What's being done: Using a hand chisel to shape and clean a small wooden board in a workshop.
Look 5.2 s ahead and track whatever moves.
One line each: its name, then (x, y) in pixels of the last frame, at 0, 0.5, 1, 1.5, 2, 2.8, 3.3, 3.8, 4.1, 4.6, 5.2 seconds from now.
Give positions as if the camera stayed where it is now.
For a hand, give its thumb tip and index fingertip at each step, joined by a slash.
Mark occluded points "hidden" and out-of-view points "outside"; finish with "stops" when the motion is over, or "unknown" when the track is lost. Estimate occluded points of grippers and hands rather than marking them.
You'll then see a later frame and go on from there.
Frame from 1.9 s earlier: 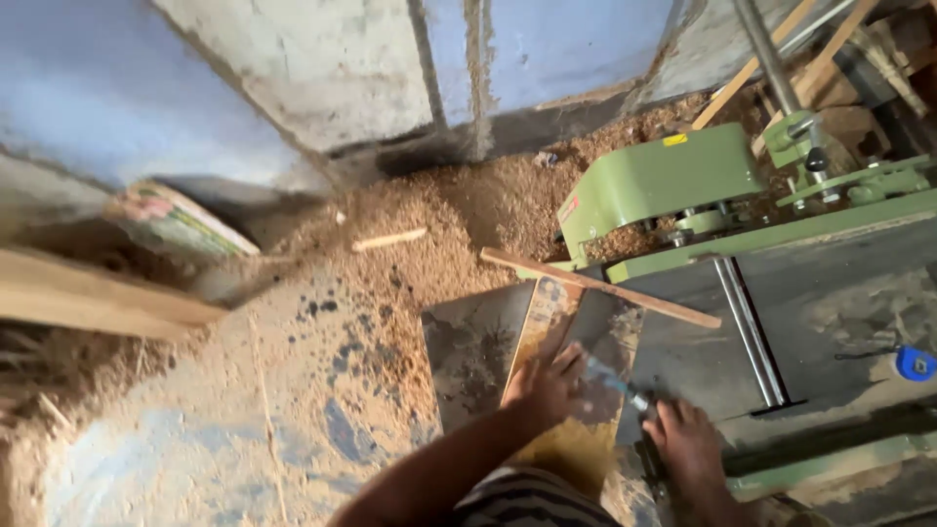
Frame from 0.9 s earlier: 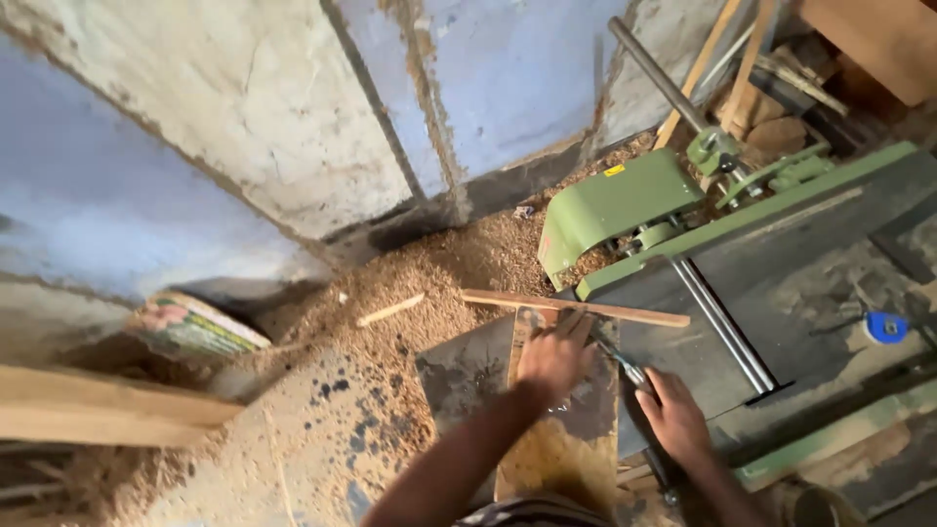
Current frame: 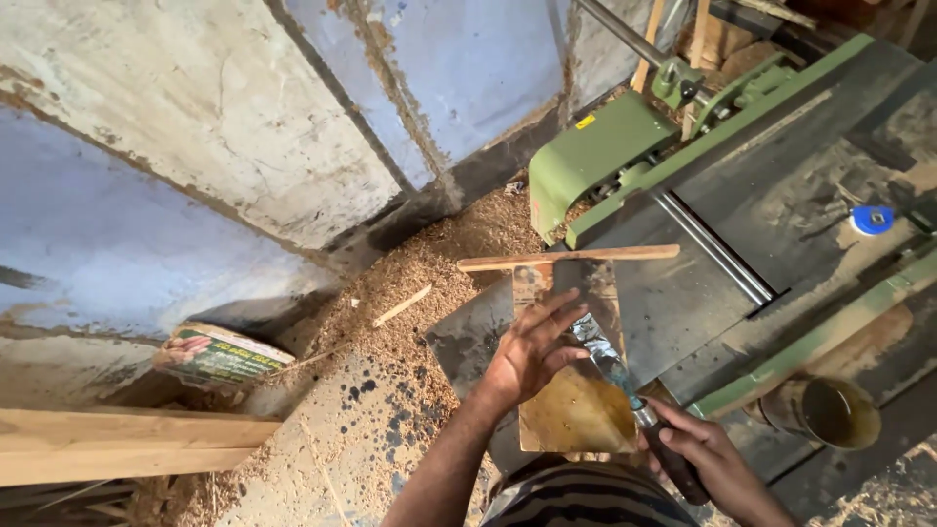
steel chisel with dark handle: (641, 411) (644, 416) (626, 350) (627, 363) (628, 344) (632, 302) (636, 310) (634, 306) (634, 327) stops
left hand: (585, 360)/(583, 308) (597, 358)/(584, 313) (582, 355)/(569, 341) (580, 363)/(570, 326) (581, 363)/(570, 326) (587, 335)/(574, 302) (589, 339)/(577, 309) (586, 323)/(582, 297) (599, 336)/(598, 305) (605, 334)/(600, 309) (597, 339)/(574, 299)
right hand: (665, 434)/(649, 396) (666, 437)/(651, 402) (633, 371)/(635, 340) (634, 370)/(632, 345) (635, 353)/(630, 329) (637, 319)/(635, 298) (642, 324)/(638, 302) (637, 321)/(638, 296) (650, 331)/(643, 326) (652, 340)/(654, 317) (656, 333)/(655, 319)

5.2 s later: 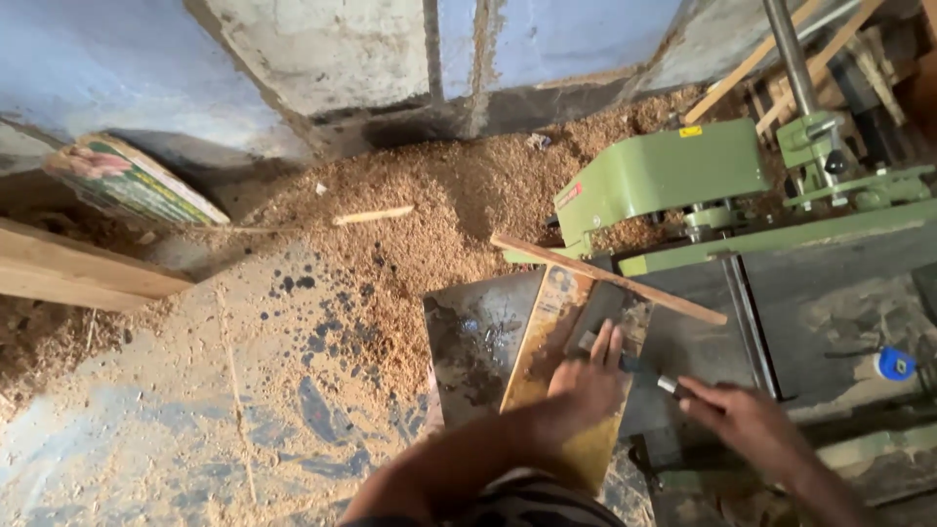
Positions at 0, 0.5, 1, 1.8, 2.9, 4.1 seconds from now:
steel chisel with dark handle: (666, 384) (661, 389) (669, 375) (670, 370) (653, 384) (670, 349)
left hand: (622, 382)/(611, 326) (617, 400)/(616, 351) (621, 403)/(612, 341) (623, 394)/(623, 347) (586, 378)/(601, 368) (630, 351)/(627, 307)
right hand: (687, 402)/(684, 381) (690, 406)/(688, 378) (691, 391)/(685, 366) (699, 381)/(691, 362) (655, 396)/(666, 376) (672, 368)/(685, 341)

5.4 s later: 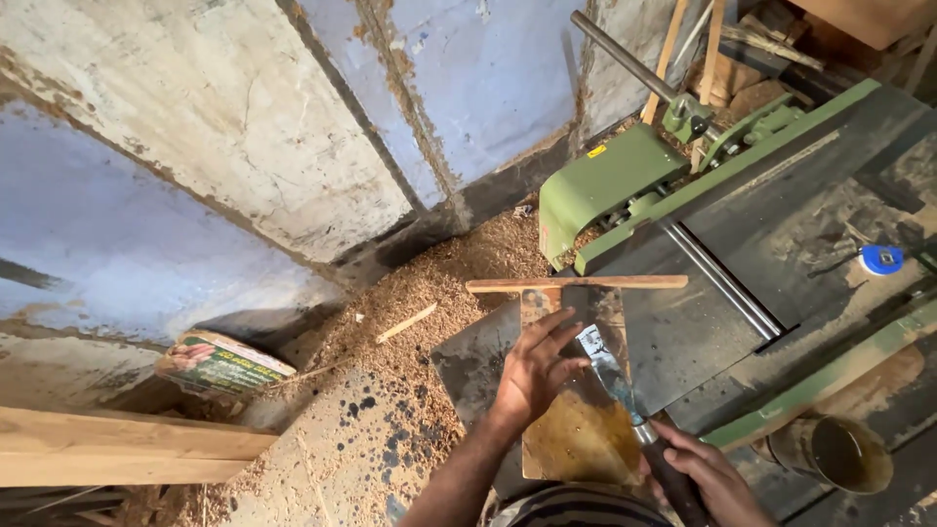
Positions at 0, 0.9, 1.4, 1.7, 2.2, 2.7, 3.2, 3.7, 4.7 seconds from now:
steel chisel with dark handle: (643, 429) (646, 372) (650, 360) (643, 332) (643, 337) (645, 344) (644, 329) (636, 345) (652, 321)
left hand: (584, 363)/(578, 326) (599, 378)/(598, 350) (597, 375)/(597, 346) (605, 346)/(587, 309) (608, 345)/(589, 309) (602, 359)/(597, 331) (602, 362)/(606, 327) (597, 374)/(584, 335) (603, 345)/(602, 303)
right hand: (669, 452)/(648, 424) (652, 389)/(651, 361) (660, 374)/(654, 348) (653, 349)/(644, 327) (650, 354)/(645, 330) (653, 362)/(647, 339) (662, 352)/(662, 322) (656, 352)/(654, 336) (661, 341)/(671, 325)

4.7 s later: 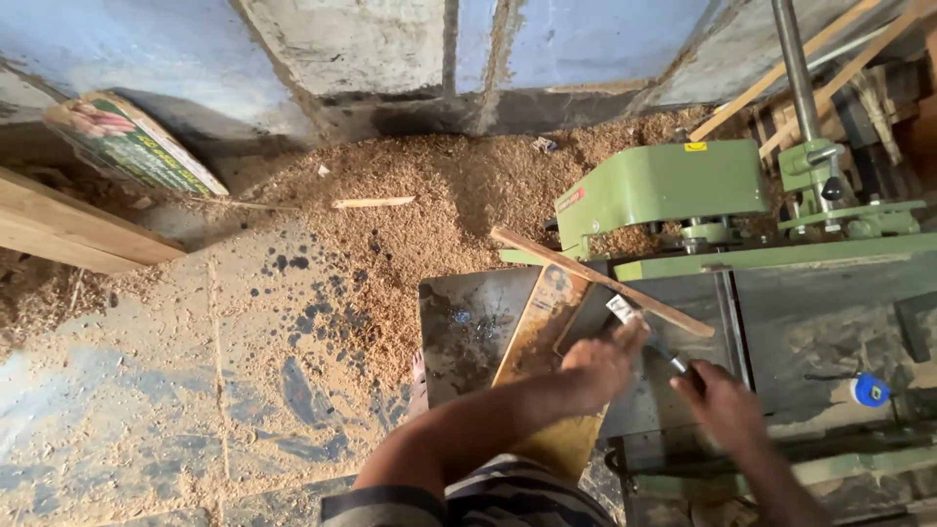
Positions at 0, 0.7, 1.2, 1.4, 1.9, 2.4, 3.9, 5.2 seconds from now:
steel chisel with dark handle: (678, 365) (638, 398) (635, 390) (651, 367) (651, 433) (640, 474) outside outside
left hand: (625, 373)/(640, 326) (587, 390)/(600, 364) (594, 380)/(590, 335) (612, 352)/(607, 310) (625, 373)/(619, 314) (620, 414)/(643, 354) (590, 376)/(588, 342) (625, 340)/(602, 323)
right hand: (672, 383)/(686, 368) (639, 410)/(656, 394) (638, 405)/(653, 387) (646, 383)/(662, 368) (667, 454)/(648, 428) (659, 502)/(637, 469) outside outside

